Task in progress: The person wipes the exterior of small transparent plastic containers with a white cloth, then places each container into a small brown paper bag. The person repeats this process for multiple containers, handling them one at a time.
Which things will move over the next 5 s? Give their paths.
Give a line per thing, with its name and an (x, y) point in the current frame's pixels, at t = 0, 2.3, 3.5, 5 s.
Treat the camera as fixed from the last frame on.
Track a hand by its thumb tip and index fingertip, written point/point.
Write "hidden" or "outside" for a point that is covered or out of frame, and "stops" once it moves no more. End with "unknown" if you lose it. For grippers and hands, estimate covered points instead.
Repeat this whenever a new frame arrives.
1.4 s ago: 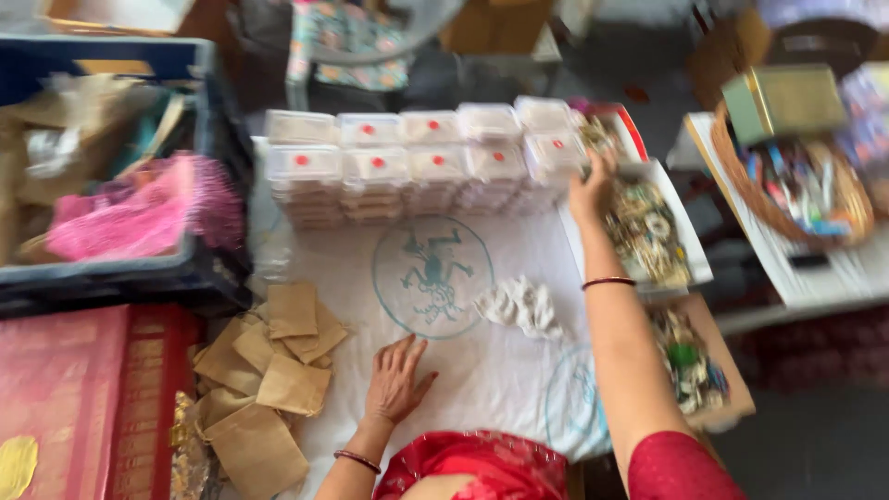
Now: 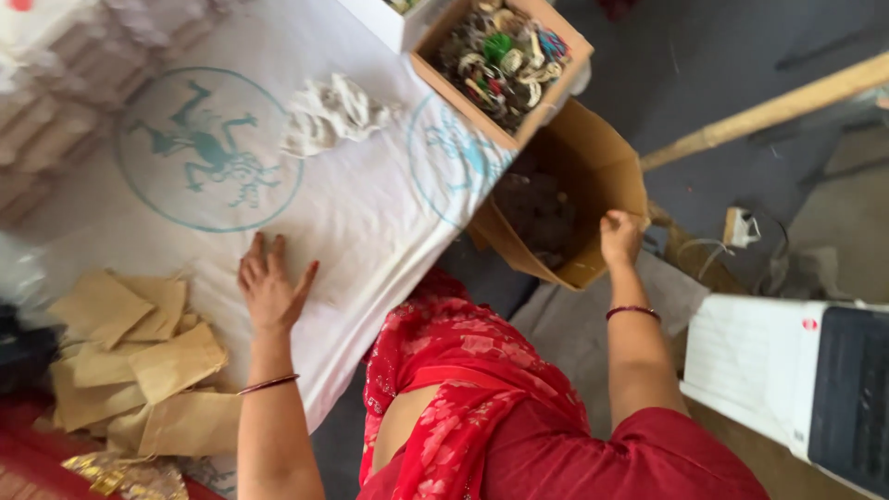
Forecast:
white wiping cloth: (333, 114) (333, 114) (333, 114) (304, 183)
small clear plastic container: hidden (554, 244) (411, 154) (300, 226)
large open brown cardboard box: (558, 197) (595, 180) stops
left hand: (315, 265)/(277, 237) (466, 289)/(431, 258) (378, 288)/(331, 260) (330, 237)/(256, 222)
right hand: (602, 215)/(611, 208) (559, 254)/(558, 238) (428, 163)/(406, 125) (319, 216)/(295, 185)

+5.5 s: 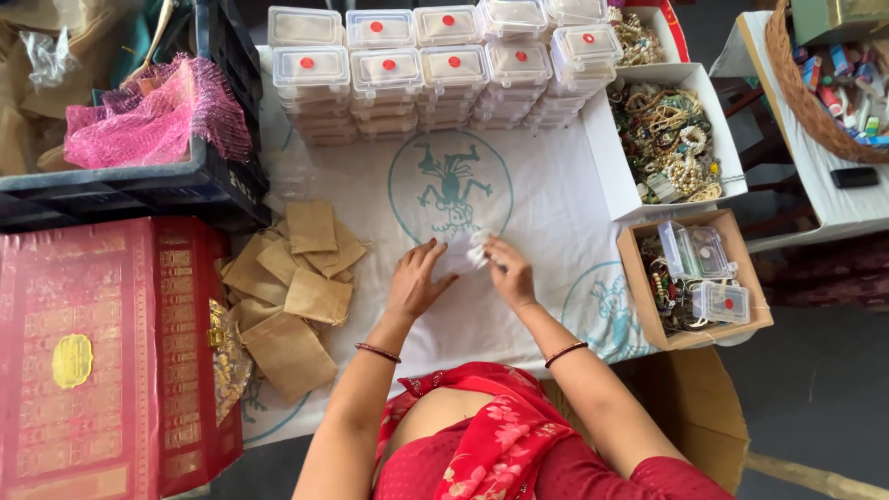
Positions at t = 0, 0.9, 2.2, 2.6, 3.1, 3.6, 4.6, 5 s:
white wiping cloth: (481, 249) (454, 231) (448, 228) (474, 254) (423, 248) (411, 261) (427, 267) (444, 238)
small clear plastic container: (456, 257) (432, 258) (431, 256) (434, 255) (433, 254) (445, 239) (451, 240) (430, 254)
left hand: (453, 277)/(443, 243) (412, 237)/(434, 249) (412, 228)/(430, 247) (416, 229)/(430, 247) (404, 228)/(431, 242) (394, 224)/(429, 239) (415, 230)/(429, 241) (415, 233)/(431, 242)
right hand: (487, 260)/(479, 250) (448, 249)/(441, 234) (450, 240)/(440, 232) (457, 256)/(457, 258) (431, 269)/(424, 247) (416, 288)/(410, 261) (438, 292)/(426, 277) (451, 261)/(447, 237)

